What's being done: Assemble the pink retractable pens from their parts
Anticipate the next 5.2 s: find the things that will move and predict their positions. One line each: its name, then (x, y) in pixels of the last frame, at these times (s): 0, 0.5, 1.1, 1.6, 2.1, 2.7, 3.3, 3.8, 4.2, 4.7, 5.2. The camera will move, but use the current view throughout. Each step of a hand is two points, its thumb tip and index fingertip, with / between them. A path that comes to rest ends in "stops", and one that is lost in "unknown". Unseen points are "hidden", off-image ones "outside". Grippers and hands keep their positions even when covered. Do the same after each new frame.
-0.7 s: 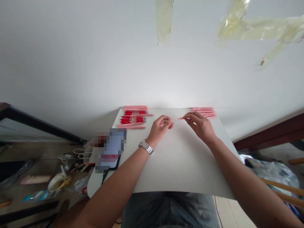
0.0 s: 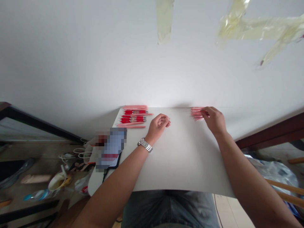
pink retractable pen body: (144, 115) (144, 115) (144, 115) (144, 115) (144, 115) (144, 115) (144, 114) (146, 115) (150, 114) (156, 113) (166, 113)
left hand: (170, 118)/(169, 121) (170, 118)/(169, 121) (170, 119)/(169, 121) (170, 119)/(170, 121) (170, 119)/(170, 121) (165, 118)/(165, 119) (152, 118)/(154, 113) (153, 118)/(156, 117) (158, 117)/(161, 116) (164, 115)/(164, 113) (160, 112)/(156, 112)
right hand: (203, 113)/(200, 113) (204, 113)/(200, 112) (203, 113)/(201, 111) (193, 114)/(195, 116) (184, 121)/(187, 124) stops

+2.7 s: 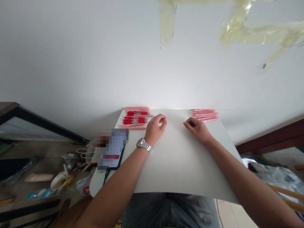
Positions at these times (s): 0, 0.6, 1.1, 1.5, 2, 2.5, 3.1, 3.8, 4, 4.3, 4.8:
pink retractable pen body: (145, 117) (146, 116) (148, 116) (152, 115) (158, 115) (167, 115) (174, 121) (176, 120) (178, 121) (180, 119) (184, 119)
left hand: (166, 120)/(167, 121) (153, 119)/(155, 115) (155, 119)/(158, 118) (159, 118)/(162, 118) (165, 117)/(166, 115) (162, 114)/(158, 113) (167, 118)/(164, 117) (169, 120)/(167, 117) (172, 122)/(171, 120) (171, 121)/(170, 120) (173, 124)/(171, 123)
right hand: (184, 123)/(187, 127) (184, 123)/(187, 127) (184, 123)/(187, 127) (185, 124)/(188, 127) (185, 123)/(187, 127) (185, 123)/(188, 126) (185, 123)/(185, 120) (186, 122)/(185, 122) (187, 121)/(186, 121) (189, 119)/(188, 114) (186, 120)/(184, 119)

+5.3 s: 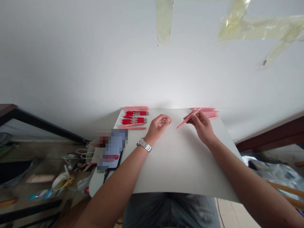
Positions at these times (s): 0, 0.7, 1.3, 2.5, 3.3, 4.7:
pink retractable pen body: (188, 118) (181, 123) (177, 124) (176, 120) stops
right hand: (193, 114)/(191, 117) (182, 124)/(181, 124) (180, 127)/(179, 126) (181, 124)/(180, 125) stops

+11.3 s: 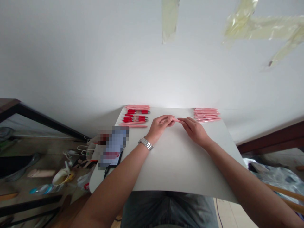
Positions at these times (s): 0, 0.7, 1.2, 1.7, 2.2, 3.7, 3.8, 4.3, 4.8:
pink retractable pen body: (175, 119) (176, 120) (176, 120) (175, 119) (175, 119) (171, 117) (170, 116) (164, 115) (163, 117)
left hand: (172, 119)/(175, 117) (172, 118)/(175, 117) (172, 119)/(175, 118) (172, 119)/(175, 118) (172, 119)/(174, 117) (168, 115)/(171, 116) (168, 115)/(170, 115) (162, 111)/(165, 113) (164, 112)/(163, 113)
right hand: (183, 123)/(178, 120) (182, 124)/(180, 122) (182, 125)/(181, 124) (182, 124)/(180, 122) (182, 125)/(180, 123) (184, 123)/(183, 123) stops

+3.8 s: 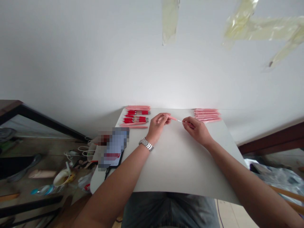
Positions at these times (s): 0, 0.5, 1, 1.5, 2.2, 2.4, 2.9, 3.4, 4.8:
pink retractable pen body: (170, 117) (165, 116) (164, 118) (163, 119) (163, 119) (163, 119) hidden hidden hidden
left hand: (168, 115)/(171, 116) (162, 112)/(165, 114) (164, 113)/(164, 114) (168, 118)/(167, 115) (166, 123)/(168, 120) (166, 123)/(168, 121) (167, 123)/(168, 119) (167, 123)/(167, 116) (174, 122)/(175, 122)

